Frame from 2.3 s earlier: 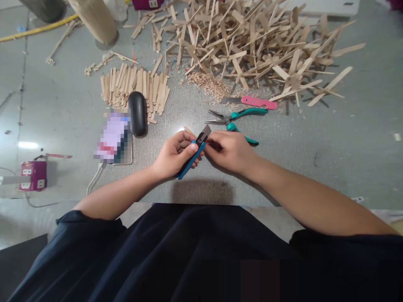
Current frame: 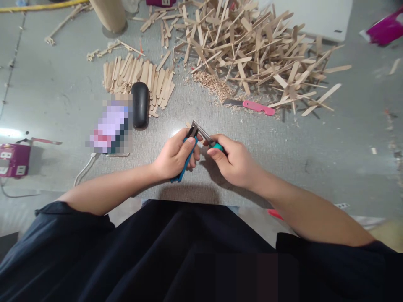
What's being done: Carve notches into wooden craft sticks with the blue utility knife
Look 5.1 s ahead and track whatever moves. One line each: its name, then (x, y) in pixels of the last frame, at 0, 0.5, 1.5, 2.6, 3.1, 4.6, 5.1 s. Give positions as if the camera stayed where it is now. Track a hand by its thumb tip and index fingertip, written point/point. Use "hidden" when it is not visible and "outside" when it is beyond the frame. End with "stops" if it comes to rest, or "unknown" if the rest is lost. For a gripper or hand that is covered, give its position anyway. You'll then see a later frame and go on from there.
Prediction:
blue utility knife: (185, 156) (184, 156) (192, 176) (186, 167) (195, 180) (185, 138) (187, 140)
teal-handled needle-nose pliers: (214, 144) (215, 144) (225, 174) (225, 175) (242, 175) (222, 145) (222, 145)
left hand: (200, 134)/(198, 141) (200, 134)/(197, 142) (197, 180)/(206, 182) (195, 176)/(199, 165) (207, 182)/(203, 166) (198, 137)/(202, 140) (201, 135)/(200, 139)
right hand: (202, 148)/(201, 147) (201, 149)/(202, 148) (216, 155)/(218, 161) (219, 155)/(220, 165) (225, 156)/(238, 157) (210, 148)/(211, 144) (206, 151)/(210, 148)

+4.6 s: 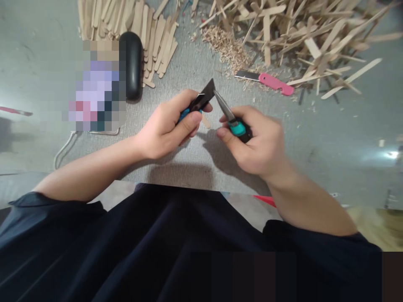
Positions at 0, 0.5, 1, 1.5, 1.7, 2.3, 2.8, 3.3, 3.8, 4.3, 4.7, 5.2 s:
blue utility knife: (187, 114) (189, 118) (188, 118) (185, 125) (184, 125) (181, 124) (180, 127) (176, 124) (177, 122) (191, 135) (216, 151) (273, 111)
teal-handled needle-nose pliers: (234, 124) (233, 125) (232, 126) (232, 128) (232, 127) (231, 99) outside outside (232, 91) (236, 96) (241, 97) (241, 97)
left hand: (205, 113)/(209, 118) (208, 111)/(206, 117) (211, 112)/(206, 115) (208, 116)/(204, 117) (206, 115)/(203, 117) (201, 116)/(198, 104) (195, 114)/(194, 103) (188, 104)/(185, 95) (183, 99)/(189, 98) (197, 111)/(191, 108) (212, 129)/(202, 113) (189, 119)/(192, 117)
right hand: (215, 129)/(217, 125) (210, 132)/(215, 130) (212, 133)/(216, 131) (209, 140)/(217, 138) (203, 142)/(217, 138) (216, 106)/(218, 104) outside outside (224, 100)/(230, 90) (220, 100)/(229, 76) (195, 153)/(192, 142) (237, 116)/(246, 98)

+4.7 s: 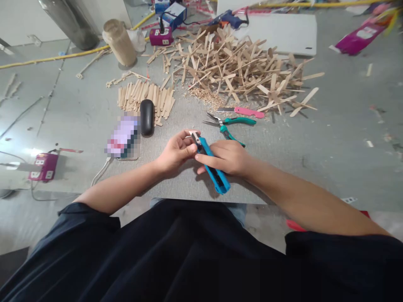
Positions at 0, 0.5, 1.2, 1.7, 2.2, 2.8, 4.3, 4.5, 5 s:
blue utility knife: (210, 164) (241, 131) (272, 107) (263, 114) (257, 119) (256, 127) (237, 133) (236, 145) (231, 149)
wooden craft stick: (198, 142) (198, 142) (217, 175) (192, 122) (186, 107) (232, 162) (196, 146) (193, 149) (193, 149)
left hand: (199, 146)/(197, 138) (189, 144)/(193, 143) (213, 170)/(204, 174) (182, 124)/(184, 126) (175, 105)/(178, 109) (222, 159)/(214, 164) (195, 164)/(193, 149) (195, 181)/(201, 162) (194, 186)/(204, 162)
right hand: (196, 169)/(192, 159) (220, 137)/(221, 126) (246, 117)/(243, 102) (239, 124)/(234, 108) (233, 131)/(230, 113) (234, 129)/(225, 118) (218, 134)/(214, 123) (213, 143)/(216, 137) (212, 150)/(205, 139)

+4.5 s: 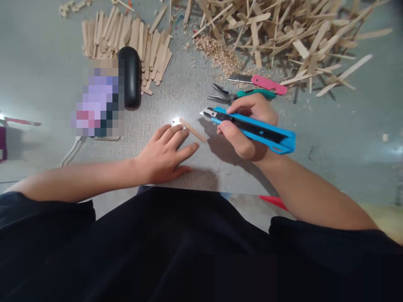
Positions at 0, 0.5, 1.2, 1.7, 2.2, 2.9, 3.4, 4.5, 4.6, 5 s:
blue utility knife: (250, 130) (243, 137) (243, 146) (237, 155) (235, 154) (235, 155) (233, 154) (230, 154) stops
wooden craft stick: (193, 131) (193, 131) (193, 131) (193, 131) (193, 134) (196, 139) stops
left hand: (188, 166)/(197, 145) (187, 171)/(202, 146) (187, 174)/(204, 149) (187, 174)/(205, 149) (182, 162)/(195, 149) (184, 169)/(205, 142) (185, 169)/(207, 143) (187, 167)/(194, 130) stops
right hand: (219, 125)/(223, 117) (216, 134)/(209, 119) (208, 144)/(202, 133) (204, 148)/(200, 143) (204, 148)/(199, 142) (204, 148)/(200, 141) (201, 148)/(197, 139) stops

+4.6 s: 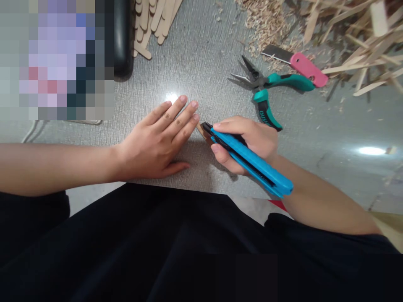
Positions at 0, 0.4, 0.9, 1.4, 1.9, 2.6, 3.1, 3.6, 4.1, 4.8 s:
blue utility knife: (247, 159) (247, 159) (248, 159) (247, 159) (247, 161) (248, 165) (256, 160) (251, 159) stops

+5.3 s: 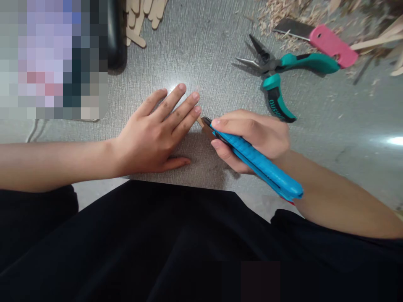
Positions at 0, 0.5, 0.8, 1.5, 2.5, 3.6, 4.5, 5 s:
blue utility knife: (254, 159) (255, 160) (257, 160) (261, 160) (263, 164) (273, 162) (263, 165) (261, 167)
wooden craft stick: (204, 127) (204, 127) (204, 127) (204, 127) (204, 127) (204, 127) (202, 127) (197, 136)
left hand: (187, 157)/(208, 112) (186, 156)/(206, 113) (187, 157)/(207, 113) (183, 157)/(205, 114) (183, 157)/(205, 114) (185, 157)/(208, 114) (189, 157)/(191, 138) (187, 151)/(213, 118)
right hand: (211, 141)/(201, 132) (211, 141)/(205, 134) (212, 141)/(206, 132) (213, 142)/(208, 135) (215, 144)/(209, 136) (221, 144)/(215, 134) (213, 153)/(208, 144) (212, 160)/(203, 150)

